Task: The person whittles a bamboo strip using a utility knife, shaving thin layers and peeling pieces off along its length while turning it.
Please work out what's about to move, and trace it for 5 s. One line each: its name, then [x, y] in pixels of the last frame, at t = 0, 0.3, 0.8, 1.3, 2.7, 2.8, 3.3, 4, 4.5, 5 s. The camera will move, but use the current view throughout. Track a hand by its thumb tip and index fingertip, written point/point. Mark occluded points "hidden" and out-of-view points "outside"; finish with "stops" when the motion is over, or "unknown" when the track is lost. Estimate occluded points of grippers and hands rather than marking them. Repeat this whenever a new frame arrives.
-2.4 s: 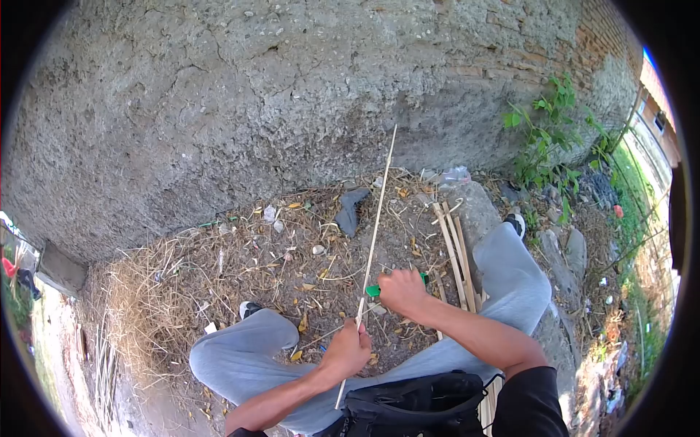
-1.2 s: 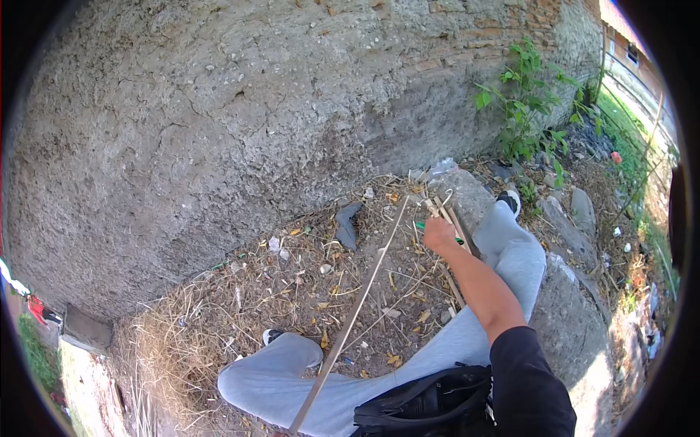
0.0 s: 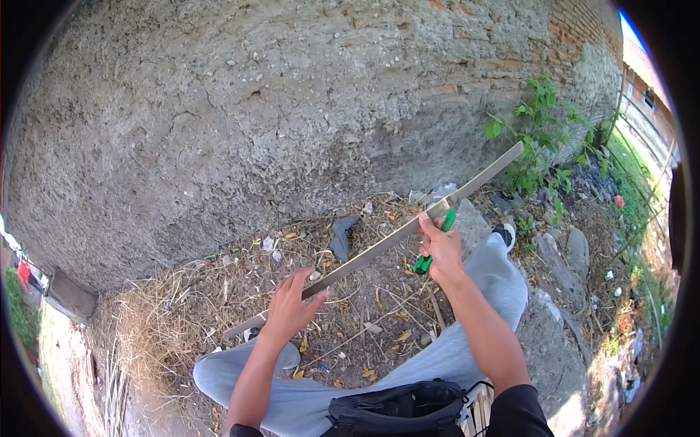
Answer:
long bamboo strip: [377, 249] [366, 251] [352, 252] [358, 260] [370, 278] [362, 287] [339, 285] [336, 288] [341, 283] [341, 272]
green utility knife: [435, 241] [437, 243] [430, 245] [433, 246] [398, 271] [389, 282] [363, 268] [367, 334] [372, 308] [382, 230]
left hand: [321, 295]/[308, 271] [305, 292]/[301, 276] [284, 289]/[281, 280] [291, 297]/[284, 289] [340, 367]/[330, 375] [339, 376]/[330, 378] [334, 383]/[328, 386] [339, 386]/[332, 386] [335, 386]/[332, 383] [331, 385]/[328, 380]
right hand: [424, 215]/[424, 222] [427, 211]/[427, 223] [406, 230]/[413, 218] [410, 224]/[416, 229] [373, 261]/[372, 267] [362, 276]/[362, 280] [340, 259]/[344, 273] [350, 336]/[358, 330] [360, 311]/[366, 312] [371, 227]/[374, 230]

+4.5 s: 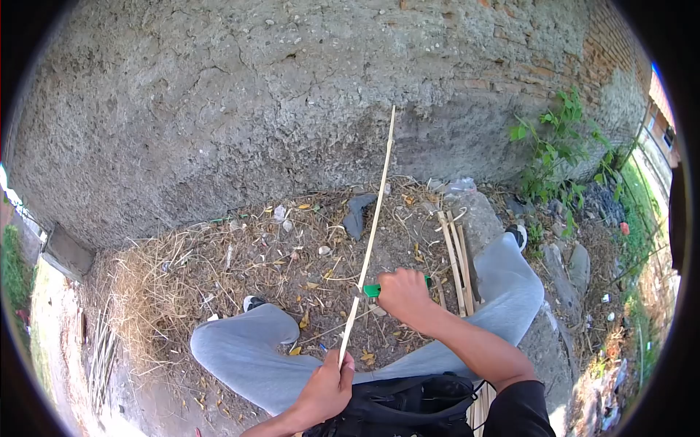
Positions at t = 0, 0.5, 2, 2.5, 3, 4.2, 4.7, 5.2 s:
long bamboo strip: [369, 257] [369, 245] [355, 253] [354, 250] [358, 247] [354, 235] [368, 249] [384, 211]
green utility knife: [394, 287] [409, 209] [376, 298] [389, 243] [401, 207] [404, 162] [430, 193] [476, 187]
left hand: [349, 366]/[345, 363] [346, 365]/[341, 359] [332, 358]/[326, 357] [328, 360]/[324, 357] [333, 362]/[328, 353] [299, 370]/[297, 367] [270, 379]/[267, 371] [257, 309]/[238, 274]
right hand: [381, 289]/[386, 291] [399, 205]/[401, 208] [366, 300]/[371, 299] [380, 242]/[383, 245] [393, 202]/[396, 204] [396, 166]/[403, 166] [421, 175]/[410, 171] [495, 158]/[483, 152]

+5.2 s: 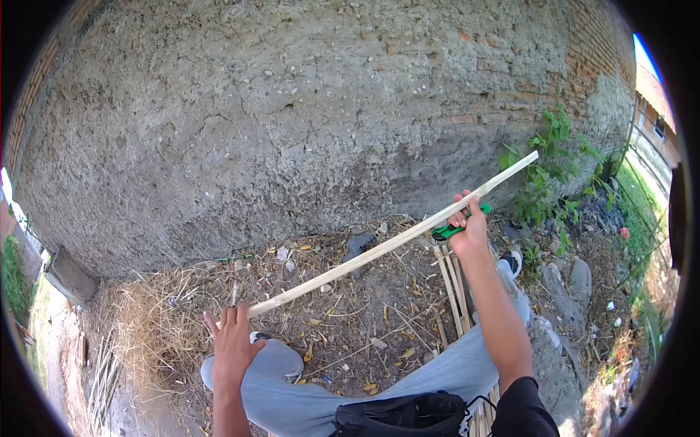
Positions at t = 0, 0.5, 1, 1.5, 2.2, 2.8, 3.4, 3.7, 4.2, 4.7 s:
long bamboo strip: [374, 253] [370, 249] [351, 267] [354, 285] [355, 269] [374, 288] [368, 298] [371, 293] [355, 299] [369, 298]
green utility knife: [459, 224] [434, 227] [433, 241] [418, 253] [428, 263] [414, 268] [412, 267] [412, 265] [420, 263] [414, 260]
left hand: [264, 340]/[247, 310] [351, 279]/[341, 257] [309, 315]/[304, 298] [302, 352]/[296, 338] [306, 385]/[313, 378] [318, 391]/[323, 399] [357, 339]/[342, 311] [365, 330]/[355, 304] [337, 312]/[342, 307] [359, 320]/[354, 333]
right hand: [476, 196]/[465, 191] [443, 198]/[426, 196] [424, 219]/[415, 215] [402, 241]/[401, 247] [415, 250]/[408, 257] [394, 255]/[385, 255] [389, 258]/[391, 263] [388, 256]/[390, 259] [393, 253]/[399, 257] [389, 262]/[394, 265]

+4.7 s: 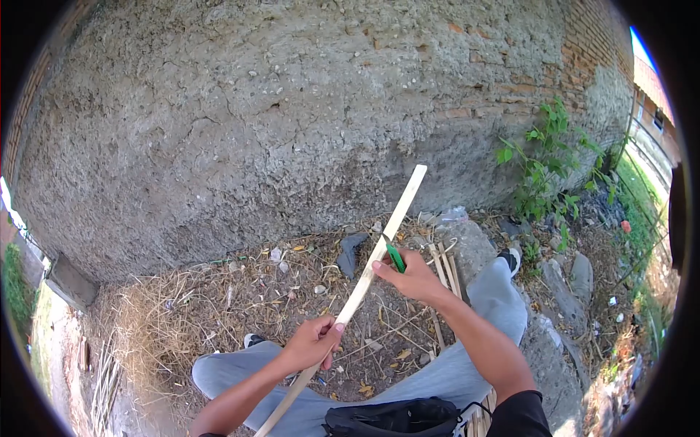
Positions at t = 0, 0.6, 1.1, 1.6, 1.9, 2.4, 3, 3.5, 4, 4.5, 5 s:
long bamboo strip: [352, 304] [348, 307] [342, 315] [341, 320] [334, 322] [338, 322] [360, 329] [332, 324] [331, 320] [342, 328] [340, 329]
green utility knife: [399, 263] [385, 281] [381, 296] [379, 300] [377, 296] [374, 301] [431, 252] [369, 293] [365, 305] [384, 306] [379, 306]
left hand: [342, 326]/[338, 339] [342, 308]/[348, 327] [338, 315]/[351, 327] [339, 319]/[348, 335] [332, 314]/[346, 328] [345, 320]/[344, 335] [351, 352]/[344, 362] [328, 326]/[335, 343] [334, 322]/[336, 338] [353, 333]/[346, 344] [358, 337]/[338, 347]
right hand: [371, 266]/[379, 268] [370, 284]/[372, 279] [370, 294]/[378, 293] [368, 300]/[371, 298] [366, 296]/[372, 297] [363, 299]/[369, 301] [420, 252]/[424, 253] [355, 296]/[369, 281] [352, 310]/[360, 301] [369, 307]/[373, 305] [370, 311]/[374, 309]

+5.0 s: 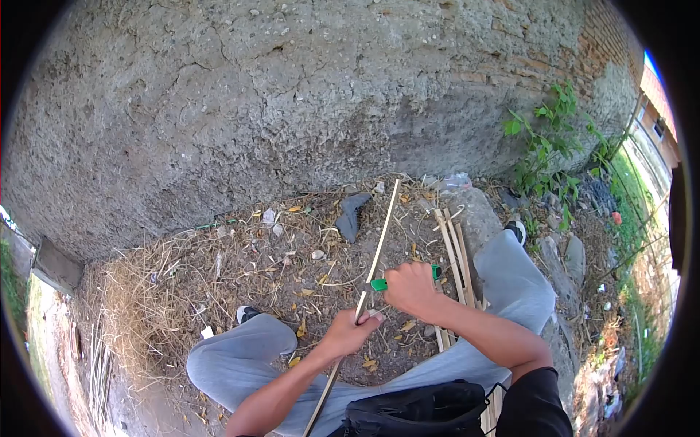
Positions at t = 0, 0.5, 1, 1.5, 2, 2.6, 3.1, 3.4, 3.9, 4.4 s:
long bamboo strip: [360, 308] [359, 306] [364, 304] [369, 302] [357, 299] [361, 304] [361, 310] [370, 320] [371, 321] [357, 309]
green utility knife: [402, 280] [402, 279] [404, 276] [410, 273] [406, 267] [407, 276] [410, 263] [441, 231] [460, 228] [406, 274]
left hand: [381, 317]/[359, 329] [379, 314]/[373, 324] [372, 300]/[371, 327] [314, 278]/[317, 254] [350, 303]/[363, 324] [371, 310]/[364, 331] [370, 336]/[363, 341] [372, 345]/[361, 350] [365, 349]/[356, 351] [373, 331]/[356, 329]
right hand: [392, 285]/[396, 283] [389, 286]/[393, 282] [378, 267]/[378, 264] [379, 266]/[381, 262] [381, 286]/[393, 277] [387, 278]/[392, 277] [397, 258]/[400, 261] [428, 231]/[427, 233] [450, 224]/[450, 225] [393, 273]/[393, 272]

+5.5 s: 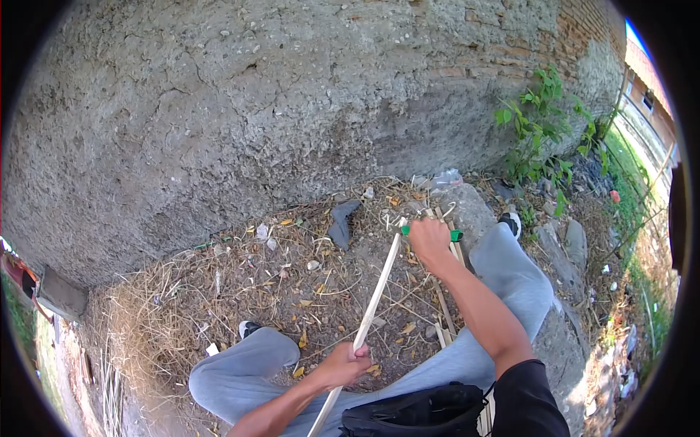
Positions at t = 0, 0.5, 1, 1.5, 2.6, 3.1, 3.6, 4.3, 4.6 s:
long bamboo strip: [363, 329] [344, 321] [346, 320] [349, 318] [342, 313] [347, 319] [345, 319] [345, 317] [353, 320]
green utility knife: [429, 233] [433, 227] [390, 288] [391, 279] [386, 285] [390, 279] [416, 254] [400, 274] [399, 298]
left hand: [371, 363]/[358, 357] [358, 352]/[342, 348] [355, 330]/[349, 335] [355, 334]/[348, 329] [334, 311]/[347, 327] [340, 320]/[349, 337] [340, 319]/[346, 336] [340, 310]/[348, 330] [345, 313]/[355, 332]
right hand: [414, 234]/[415, 236] [426, 229]/[428, 227] [378, 291]/[376, 287] [378, 277]/[379, 275] [372, 288]/[373, 288] [380, 276]/[383, 275] [398, 252]/[407, 247] [380, 282]/[393, 280] [385, 300]/[385, 298]

